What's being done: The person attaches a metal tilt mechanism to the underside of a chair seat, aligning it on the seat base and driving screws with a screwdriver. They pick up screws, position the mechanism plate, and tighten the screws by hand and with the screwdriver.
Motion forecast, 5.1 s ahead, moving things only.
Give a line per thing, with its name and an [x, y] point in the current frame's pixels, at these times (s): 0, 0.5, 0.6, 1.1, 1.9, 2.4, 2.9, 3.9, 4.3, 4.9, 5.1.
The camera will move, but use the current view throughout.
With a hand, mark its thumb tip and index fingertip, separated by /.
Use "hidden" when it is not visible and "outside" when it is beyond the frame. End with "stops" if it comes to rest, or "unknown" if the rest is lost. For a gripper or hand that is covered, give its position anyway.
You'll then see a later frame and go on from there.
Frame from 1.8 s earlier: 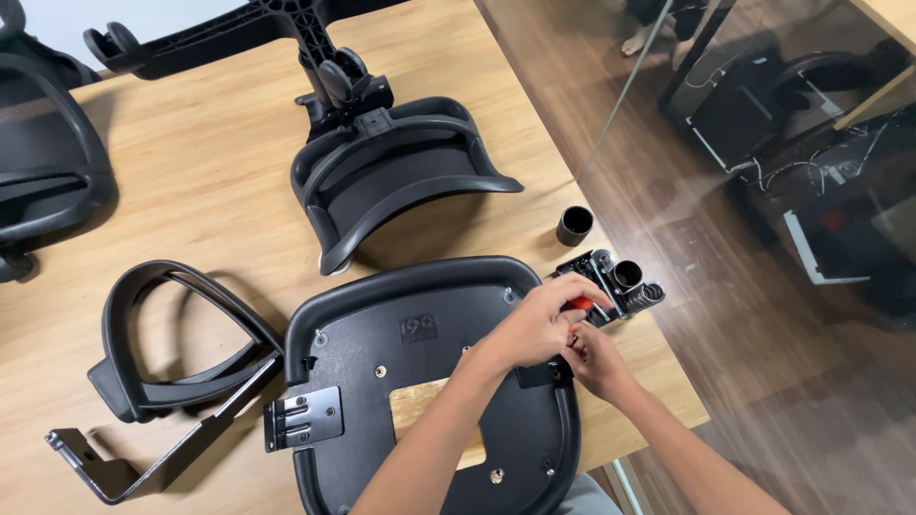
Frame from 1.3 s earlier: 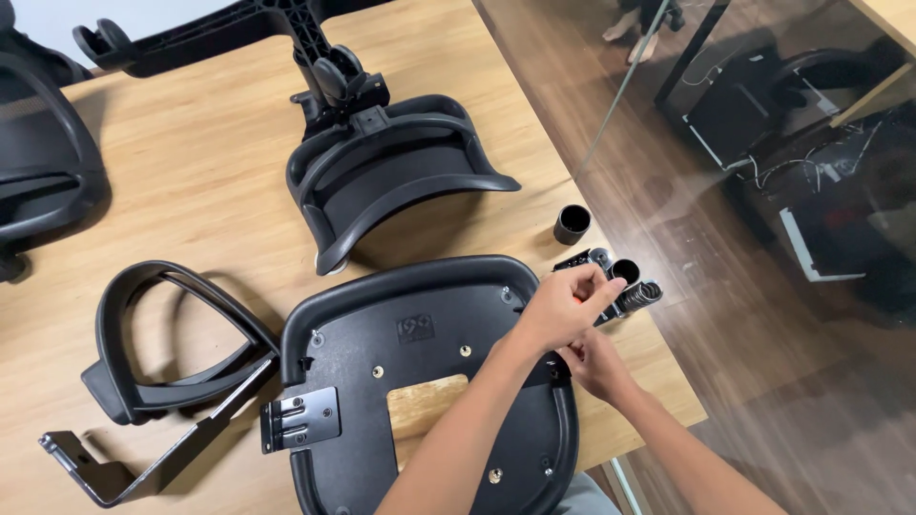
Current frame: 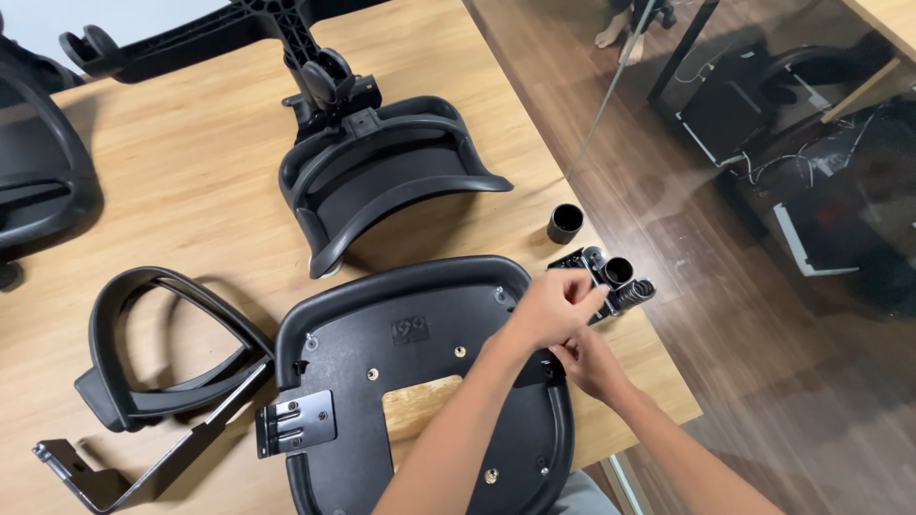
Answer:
left hand: [606, 292]/[580, 315] [566, 287]/[545, 269] [580, 299]/[561, 273] [578, 340]/[622, 324] [581, 320]/[591, 290] [566, 311]/[601, 303] [527, 313]/[524, 284] [586, 305]/[588, 288] [600, 307]/[587, 275] [570, 312]/[591, 305] [614, 316]/[605, 302]
right hand: [556, 350]/[565, 354] [554, 348]/[558, 342] [554, 347]/[556, 338] [566, 355]/[560, 351] [555, 350]/[564, 347] [555, 344]/[561, 323] [555, 313]/[582, 304] [564, 330]/[559, 303] [552, 330]/[562, 302] [554, 370]/[559, 337] [564, 364]/[562, 342]

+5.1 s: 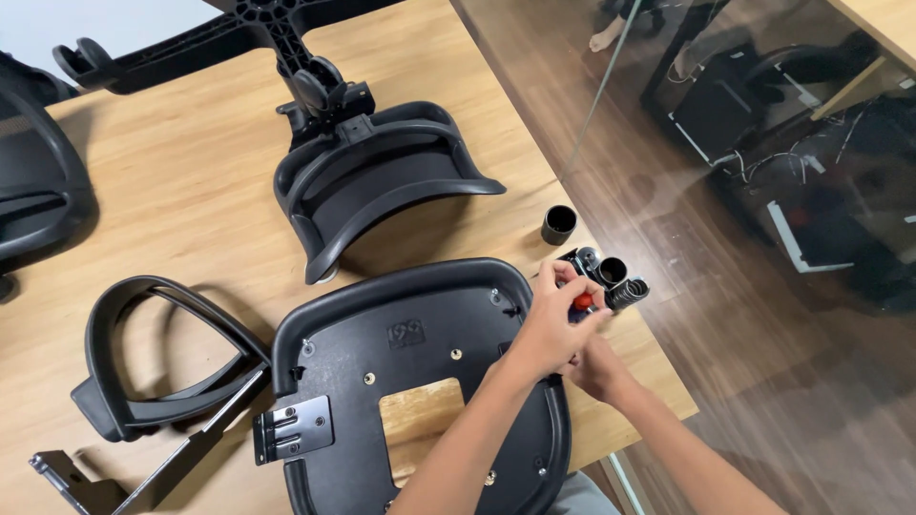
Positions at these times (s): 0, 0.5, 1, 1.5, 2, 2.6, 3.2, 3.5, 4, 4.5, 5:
orange and blue screwdriver: [578, 308] [572, 304] [574, 305] [566, 311] [566, 302] [562, 309] [556, 300] [565, 308] [580, 309] [568, 309] [557, 309]
left hand: [605, 316]/[595, 302] [567, 318]/[587, 284] [572, 331]/[602, 302] [562, 322]/[590, 304] [575, 310]/[574, 282] [577, 315]/[585, 293] [568, 307]/[560, 278] [564, 319]/[584, 303] [590, 267]/[583, 313] [565, 263]/[560, 313] [583, 294]/[549, 289]

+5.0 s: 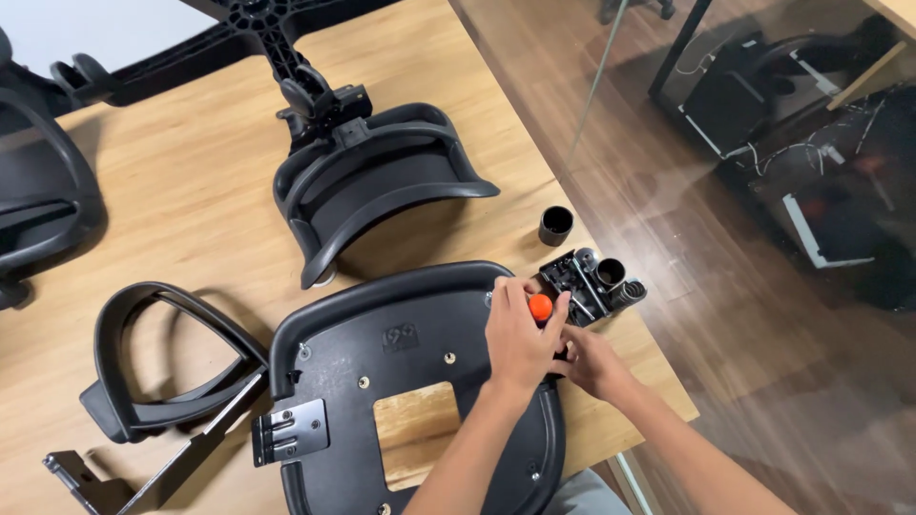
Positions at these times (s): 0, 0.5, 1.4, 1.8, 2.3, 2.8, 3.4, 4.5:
orange and blue screwdriver: [541, 312] [543, 318] [561, 308] [561, 303] [560, 297] [538, 304] [512, 330] [461, 345]
left hand: [567, 297]/[533, 292] [575, 321]/[535, 309] [581, 279]/[575, 303] [581, 276]/[571, 297] [600, 286]/[579, 321] [567, 292]/[552, 325] [527, 297]/[534, 325] [453, 316]/[447, 317]
right hand: [546, 368]/[558, 346] [548, 373]/[551, 336] [552, 369]/[574, 350] [558, 356]/[558, 342] [545, 369]/[563, 351] [540, 367]/[549, 346] [543, 368]/[550, 348] [534, 383]/[531, 374]

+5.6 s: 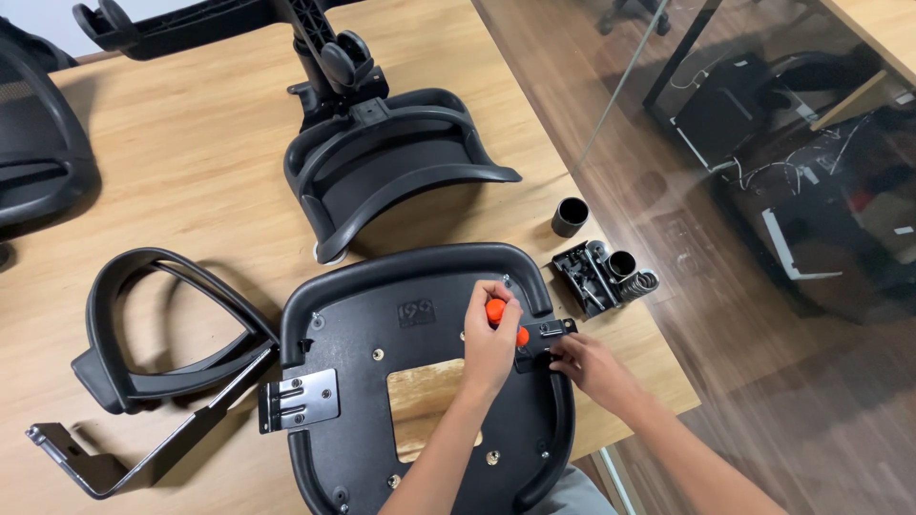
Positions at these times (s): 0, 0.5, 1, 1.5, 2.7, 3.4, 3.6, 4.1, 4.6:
orange and blue screwdriver: [507, 323] [521, 319] [539, 317] [606, 344] [588, 334] [599, 336] stops
left hand: [516, 301]/[508, 300] [528, 296]/[520, 295] [554, 305]/[549, 304] [636, 358]/[620, 335] [611, 355]/[620, 332] [604, 339]/[636, 331] [612, 329]/[635, 320] [610, 331]/[637, 320] [608, 338]/[636, 326]
right hand: [552, 366]/[558, 355] [551, 368]/[557, 353] [554, 363]/[555, 352] [564, 371]/[561, 346] [570, 364]/[572, 361] [581, 365]/[581, 364] [583, 360]/[577, 345] [582, 366]/[579, 355] [584, 367]/[581, 359]

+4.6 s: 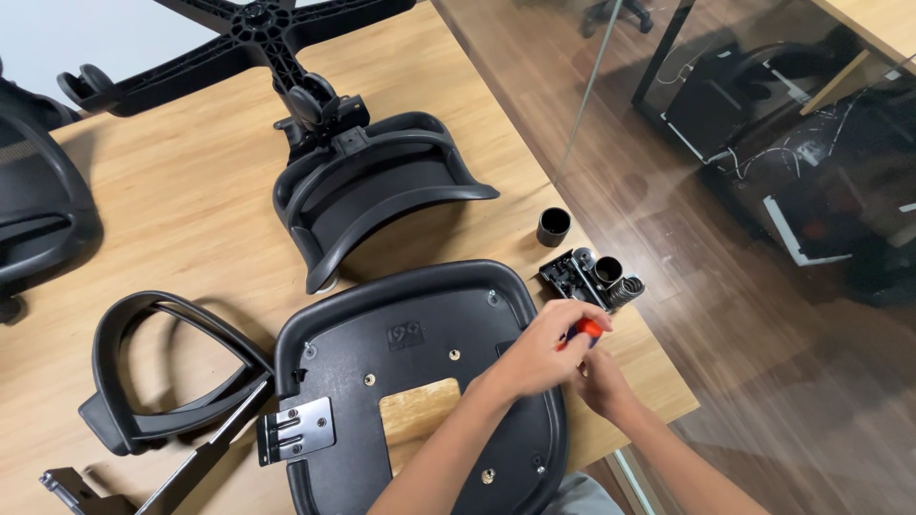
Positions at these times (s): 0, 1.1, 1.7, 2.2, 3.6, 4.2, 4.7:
left hand: [578, 341]/[604, 326] [584, 334]/[607, 327] [585, 345]/[615, 335] [579, 356]/[615, 341] [576, 336]/[608, 323] stops

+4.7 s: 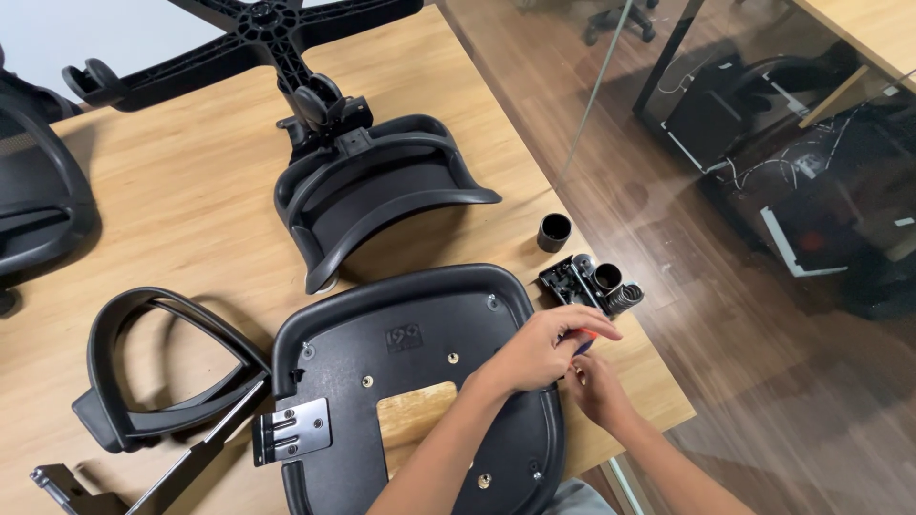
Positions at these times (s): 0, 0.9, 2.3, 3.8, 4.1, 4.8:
left hand: [585, 344]/[612, 337] [610, 351]/[606, 341] [597, 349]/[614, 327] [605, 371]/[616, 353] [622, 370]/[625, 349] [613, 362]/[611, 343]
right hand: [569, 370]/[571, 372] [569, 373]/[571, 375] [571, 379]/[559, 357] [571, 376]/[563, 355] [569, 373]/[565, 345] [573, 379]/[570, 365]

